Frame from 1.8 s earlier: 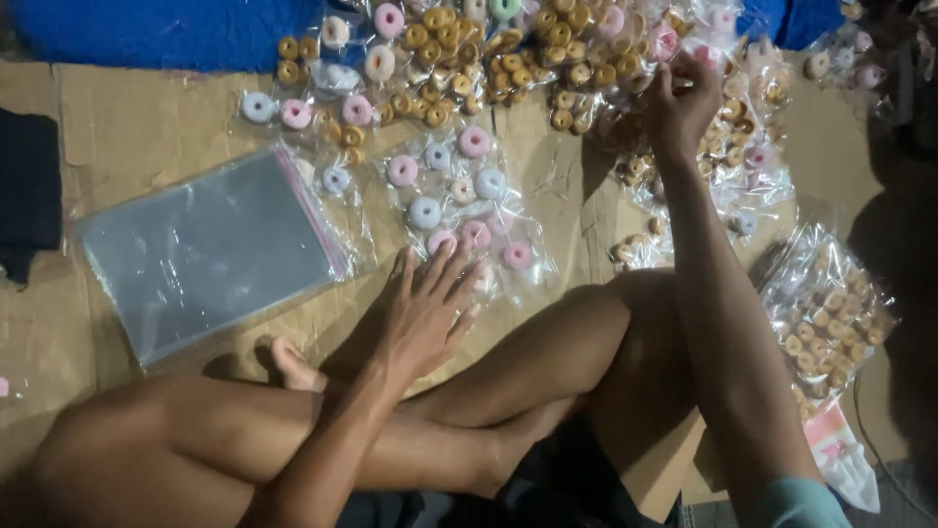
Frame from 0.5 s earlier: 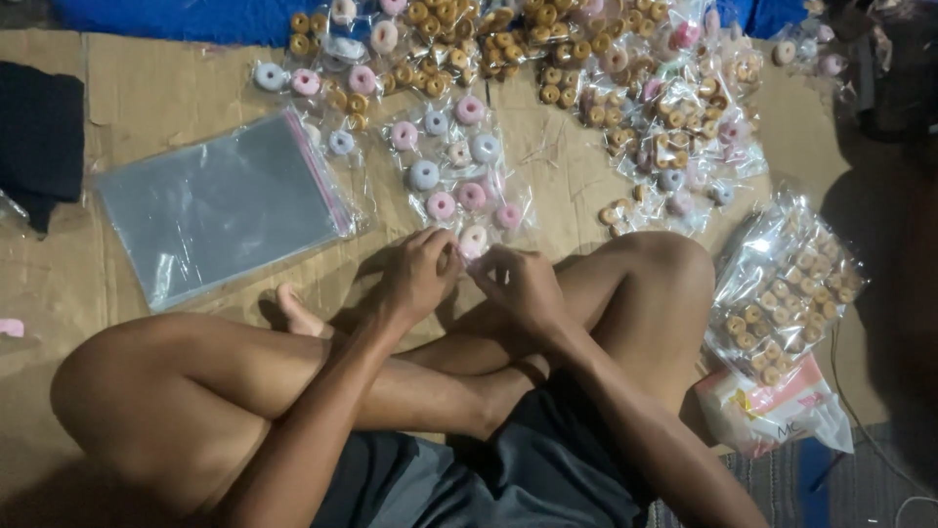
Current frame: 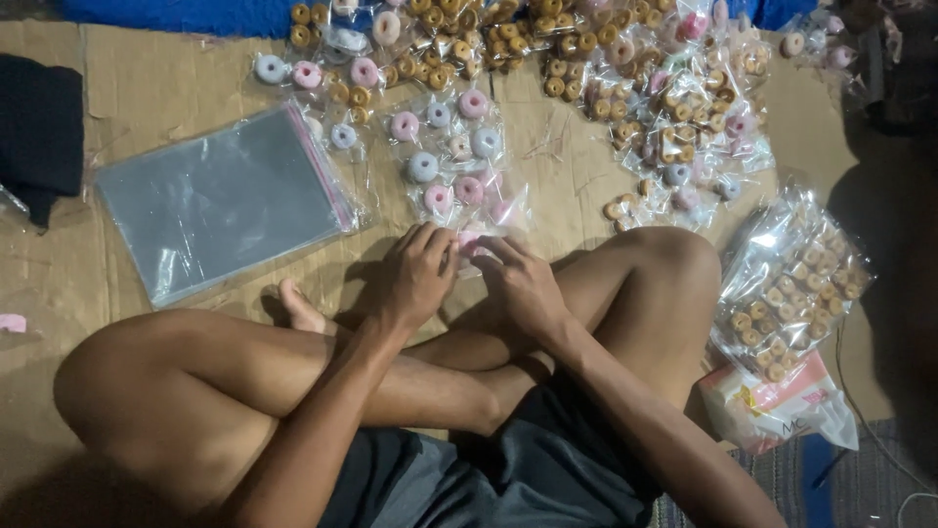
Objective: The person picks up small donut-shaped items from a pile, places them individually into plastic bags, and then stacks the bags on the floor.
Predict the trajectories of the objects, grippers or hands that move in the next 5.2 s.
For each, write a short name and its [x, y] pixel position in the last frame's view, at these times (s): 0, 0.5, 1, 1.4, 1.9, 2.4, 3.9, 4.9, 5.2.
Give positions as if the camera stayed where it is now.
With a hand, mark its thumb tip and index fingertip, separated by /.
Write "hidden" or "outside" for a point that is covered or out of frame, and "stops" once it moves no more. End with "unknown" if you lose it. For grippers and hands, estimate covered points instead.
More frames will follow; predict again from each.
clear bag of pastel donuts: [456, 173] [454, 172] [455, 172] [458, 173] [460, 176] [458, 177] [446, 181] [881, 168] [824, 288]
wrapped pink donut: [469, 243] hidden hidden hidden [448, 243] [446, 240] [430, 237] hidden hidden
left hand: [454, 247]/[453, 246] [449, 253]/[447, 245] [461, 262]/[468, 225] [456, 267]/[463, 218] [460, 282]/[429, 240] [450, 277]/[426, 269] [444, 215]/[433, 219] [857, 198]/[832, 173] [804, 313]/[785, 299]
right hand: [483, 265]/[472, 262] [470, 280]/[451, 266] [475, 292]/[476, 250] [475, 291]/[485, 261] [478, 300]/[480, 277] [476, 303]/[484, 275] [483, 221]/[485, 216] [934, 241]/[931, 222] [837, 354]/[838, 349]

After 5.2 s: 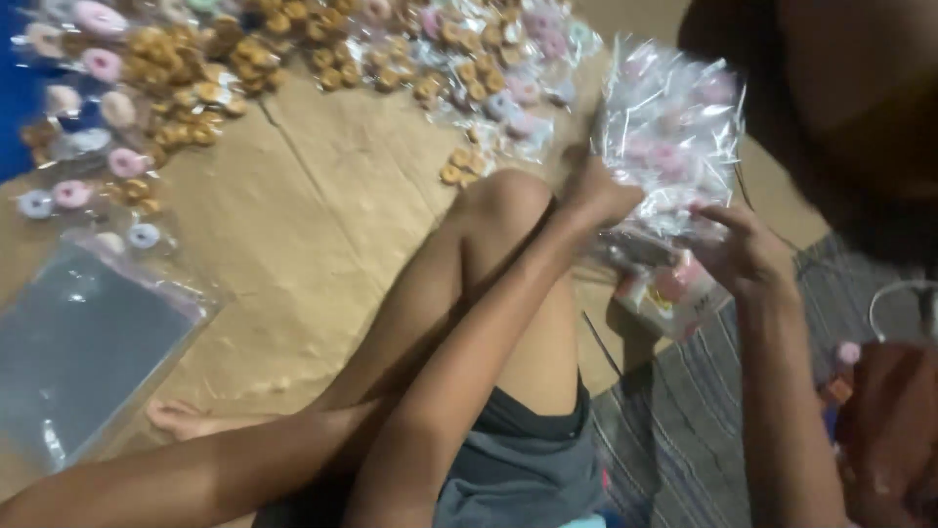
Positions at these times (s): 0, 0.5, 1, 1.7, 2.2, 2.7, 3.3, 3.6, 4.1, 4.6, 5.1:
clear bag of pastel donuts: [671, 144] [654, 143] stops
clear plastic bag: hidden hidden hidden [20, 372] [36, 369] [36, 366] [181, 263] [214, 226] [213, 230] [210, 233] [206, 224]
left hand: [640, 192]/[628, 180] [625, 188]/[601, 144] [254, 330]/[223, 295] [130, 325]/[92, 293] [127, 300]/[110, 319] [113, 304]/[99, 315] [287, 292]/[285, 281] [251, 288]/[255, 267] [296, 287]/[285, 247] [200, 265]/[215, 243] [271, 275]/[262, 238]
right hand: [699, 211]/[700, 204] [683, 221]/[681, 202] [596, 233]/[650, 176] [269, 275]/[258, 247] [267, 288]/[262, 270] [281, 289]/[270, 275] [245, 277]/[238, 239] [283, 230]/[297, 231] [308, 217]/[323, 226] [306, 200]/[316, 194] [280, 239]/[290, 250]

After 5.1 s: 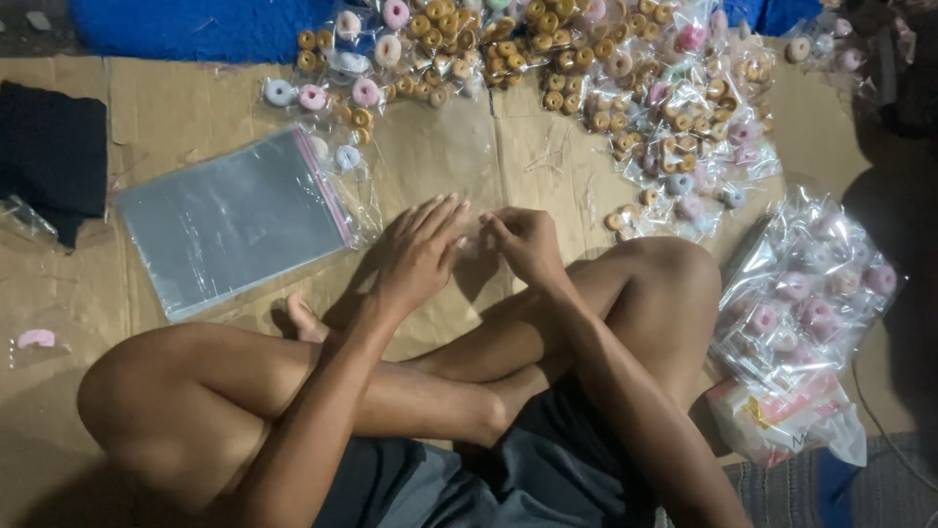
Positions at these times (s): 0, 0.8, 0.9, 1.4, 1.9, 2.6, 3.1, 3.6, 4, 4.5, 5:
small packet of brown donuts: [607, 113] [607, 113] [607, 113] [607, 113] [620, 117] [510, 275] [479, 267] [480, 238] [475, 231] [469, 224] [479, 212]
left hand: [461, 242]/[469, 210] [454, 242]/[462, 205] [454, 241]/[460, 208] [447, 240]/[447, 231] [455, 247]/[450, 249] [460, 243]/[457, 247] [455, 236]/[452, 236] stops
right hand: [485, 217]/[482, 229] [484, 237]/[486, 250] [485, 237]/[488, 247] [534, 114]/[538, 84] [563, 126]/[578, 122] [484, 280]/[484, 266] [460, 278]/[464, 265] [477, 249]/[486, 219] [475, 239]/[486, 203] [468, 235]/[471, 216] [489, 264]/[495, 214]

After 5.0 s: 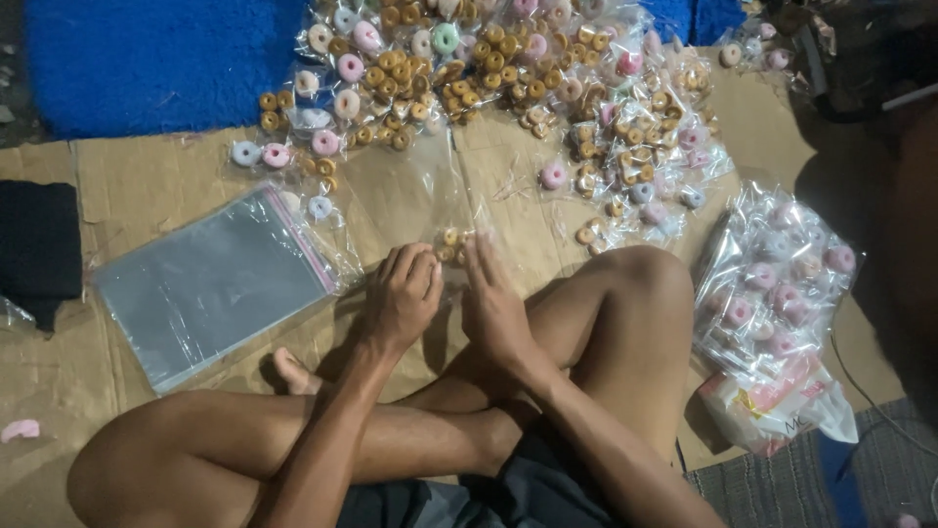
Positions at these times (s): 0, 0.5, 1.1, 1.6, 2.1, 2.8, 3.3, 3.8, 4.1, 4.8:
clear plastic bag: [413, 205] [420, 216] [417, 215] [416, 218] [411, 221] [419, 230] [415, 238] [417, 236] [416, 239] [413, 230]
small packet of brown donuts: [451, 246] [431, 218] [421, 192] [411, 195] [404, 199] [411, 192] [405, 190] [405, 185] [405, 190] [405, 175]
left hand: [435, 266]/[432, 267] [440, 266]/[440, 259] [432, 258]/[387, 233] [429, 279]/[430, 277] [443, 308]/[445, 311] [460, 319]/[458, 327] [391, 239]/[396, 253] [385, 241]/[393, 252] stops
right hand: [468, 293]/[467, 245] [435, 287]/[414, 242] [439, 247]/[430, 190] [415, 247]/[406, 206] [415, 227]/[408, 193] [419, 234]/[404, 200] [414, 256]/[394, 209] [432, 257]/[406, 201] [431, 276]/[408, 222] [425, 252]/[410, 205]

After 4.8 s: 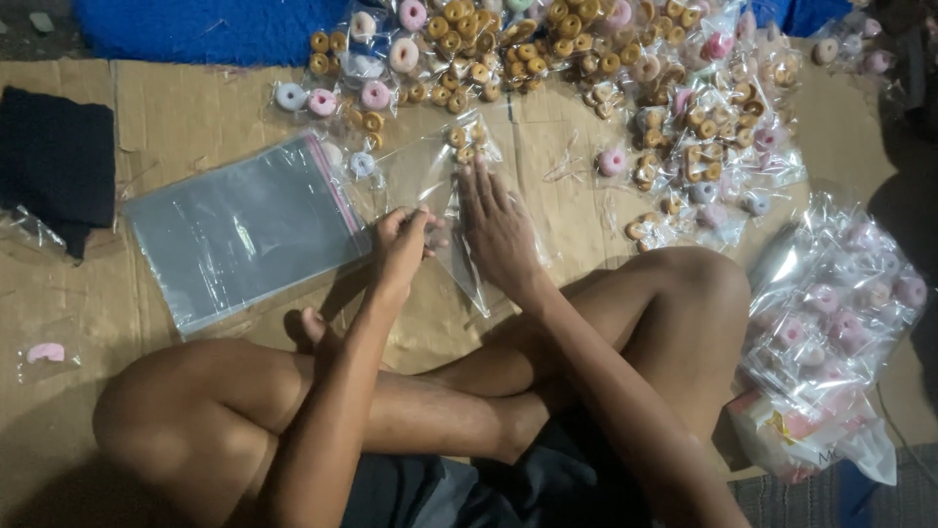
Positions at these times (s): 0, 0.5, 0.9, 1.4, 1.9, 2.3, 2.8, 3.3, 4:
clear plastic bag: [462, 202] [462, 216] [469, 207] [463, 211] [455, 212] [455, 209] [454, 210] [441, 198] [438, 193]
small packet of brown donuts: [598, 67] [598, 67] [598, 67] [615, 123] [517, 326] [505, 282] [494, 250] [448, 202] [420, 152]
left hand: [428, 209]/[436, 220] [449, 218]/[420, 198] [509, 280]/[517, 233] [482, 302]/[482, 262] [489, 274]/[491, 269] [480, 258]/[492, 241] [492, 260]/[506, 247] [493, 255]/[507, 241] [479, 242]/[482, 225]
right hand: [470, 227]/[462, 175] [530, 239]/[518, 214] [608, 84]/[613, 60] [614, 145]/[617, 149] [529, 329]/[514, 329] [507, 313]/[495, 286] [486, 300]/[487, 250] [464, 267]/[458, 243] [432, 209]/[418, 186]

